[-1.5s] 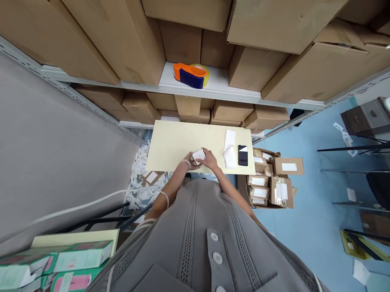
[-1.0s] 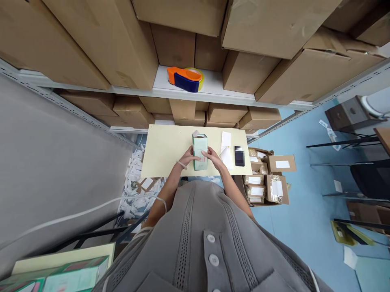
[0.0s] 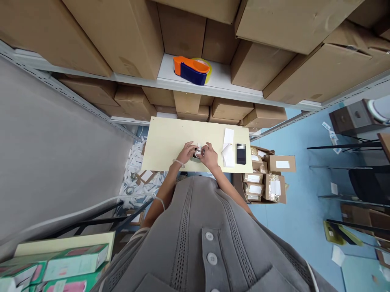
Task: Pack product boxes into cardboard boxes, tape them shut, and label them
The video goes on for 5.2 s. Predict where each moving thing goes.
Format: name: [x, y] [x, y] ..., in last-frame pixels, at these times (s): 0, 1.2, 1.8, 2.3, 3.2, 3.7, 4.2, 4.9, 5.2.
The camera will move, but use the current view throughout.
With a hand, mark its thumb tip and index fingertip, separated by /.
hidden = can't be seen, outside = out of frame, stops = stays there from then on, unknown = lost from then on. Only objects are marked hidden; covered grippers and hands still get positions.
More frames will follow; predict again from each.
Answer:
green product box: [197, 153] [192, 144] [170, 135] [166, 135] stops
mint green bottle: hidden [199, 142] [209, 139] [203, 139] [199, 142] [197, 145] [198, 136] [195, 143] [198, 139]
left hand: [195, 151]/[198, 148] [191, 153]/[189, 142] [176, 142]/[161, 131] [184, 137]/[185, 128] [188, 144]/[186, 130] [176, 133]/[183, 138] [186, 142]/[183, 129] [167, 134]/[181, 137] [181, 139]/[180, 130]
right hand: [200, 154]/[201, 150] [197, 147]/[199, 141] [229, 139]/[226, 137] [226, 138]/[221, 137] [216, 140]/[211, 139] [209, 153]/[210, 138] [225, 131]/[210, 130] [218, 153]/[215, 133] [222, 136]/[223, 121]

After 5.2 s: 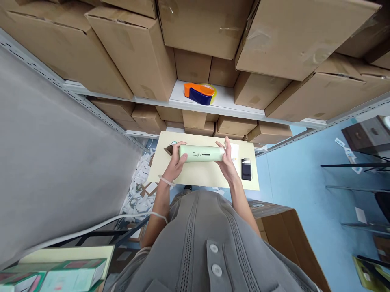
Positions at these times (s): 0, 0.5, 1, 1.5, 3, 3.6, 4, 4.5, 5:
green product box: [171, 148] [171, 148] [171, 148] [174, 151] [205, 165] [204, 162] [208, 161] [207, 161] [195, 152]
mint green bottle: [202, 153] [203, 156] [210, 161] [216, 163] [207, 162] hidden hidden hidden hidden
left hand: [186, 154]/[186, 145] [187, 160]/[186, 149] [191, 160]/[193, 154] [175, 152]/[175, 151] [204, 171]/[203, 161] [202, 163]/[199, 159] [203, 160]/[203, 153] [205, 161]/[204, 152] [193, 151]/[193, 144]
right hand: [224, 152]/[226, 138] [223, 154]/[237, 137] [223, 162]/[232, 145] [226, 166]/[233, 158] [207, 167]/[204, 158] [207, 168]/[203, 158] [206, 168]/[212, 154] [203, 166]/[209, 155] [193, 159]/[198, 148]

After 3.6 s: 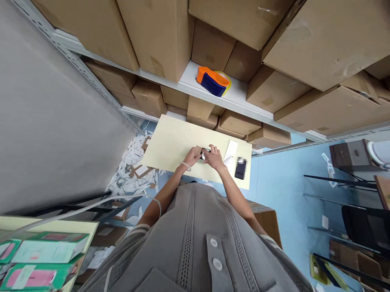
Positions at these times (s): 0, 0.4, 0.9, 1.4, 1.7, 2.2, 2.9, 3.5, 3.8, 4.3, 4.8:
green product box: [204, 155] [207, 155] [206, 154] [195, 143] stops
left hand: [200, 156]/[199, 151] [203, 153]/[203, 146] [204, 154]/[204, 145] [194, 142]/[195, 135] [194, 142]/[194, 134] [181, 147]/[177, 137] [121, 192]/[106, 183] outside outside unknown
right hand: [205, 162]/[202, 151] [204, 161]/[213, 148] [201, 159]/[209, 149] [192, 151]/[199, 140] [193, 151]/[199, 140] [206, 164]/[208, 156] [187, 165]/[189, 152] [133, 229]/[125, 214] [83, 275]/[76, 253] unknown

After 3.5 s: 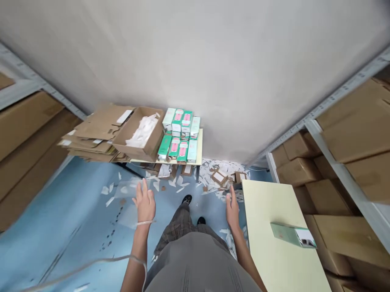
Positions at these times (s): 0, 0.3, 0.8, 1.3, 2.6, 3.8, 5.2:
small brown cardboard box with white label: [107, 122] [107, 122] [107, 122] [105, 122] [218, 202] outside [297, 278]
left hand: [150, 190]/[144, 180] [136, 177]/[132, 169] [76, 146]/[73, 141] [80, 136]/[79, 133] [203, 177]/[209, 168] [274, 261]/[293, 255] [283, 256]/[295, 254]
right hand: [228, 196]/[231, 186] [206, 176]/[211, 168] [103, 142]/[110, 132] [105, 141]/[96, 133] [225, 257]/[231, 244] outside outside

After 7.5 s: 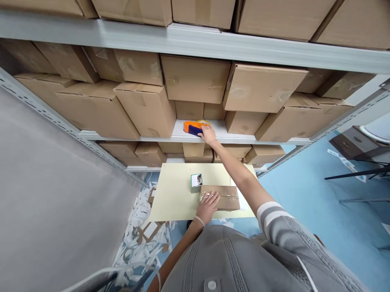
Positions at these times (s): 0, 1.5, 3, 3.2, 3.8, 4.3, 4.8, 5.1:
small brown cardboard box with white label: [220, 197] [225, 202] hidden [223, 206] [223, 203] [224, 200] stops
orange and blue tape dispenser: [196, 128] [234, 191] [218, 195] [218, 194] [238, 193] [258, 196] [250, 193] [257, 203]
left hand: [217, 210]/[221, 197] [221, 188]/[220, 190] unknown
right hand: [198, 134]/[199, 129] [238, 180]/[249, 189] [220, 182]/[229, 194] [220, 182]/[228, 194] [240, 182]/[248, 192] [258, 187]/[265, 194] [249, 183]/[255, 188] [256, 192]/[259, 197]

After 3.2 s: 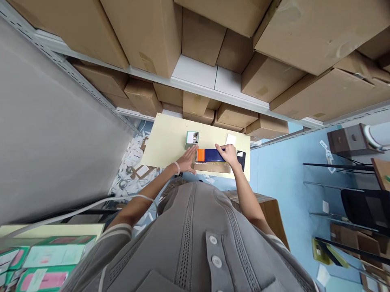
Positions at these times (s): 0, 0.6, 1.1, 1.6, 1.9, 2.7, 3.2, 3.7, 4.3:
small brown cardboard box with white label: [212, 165] [213, 164] [214, 161] [214, 160] stops
orange and blue tape dispenser: [211, 155] [230, 158] [247, 165] [240, 161] [243, 170] [243, 90] [217, 80] [221, 81] [221, 81]
left hand: [200, 173]/[200, 149] [199, 170]/[205, 150] [199, 170]/[205, 150] [199, 168]/[205, 148] [199, 168]/[205, 147] [198, 168]/[205, 148] [198, 169]/[205, 147] [202, 157]/[195, 151] [206, 155]/[201, 151]
right hand: [216, 144]/[221, 157] [236, 148]/[240, 159] [250, 157]/[254, 165] [243, 153]/[246, 158] [245, 161]/[247, 166] [248, 95]/[247, 96] [220, 84]/[226, 78] [230, 158]/[232, 157] [224, 158]/[227, 158]

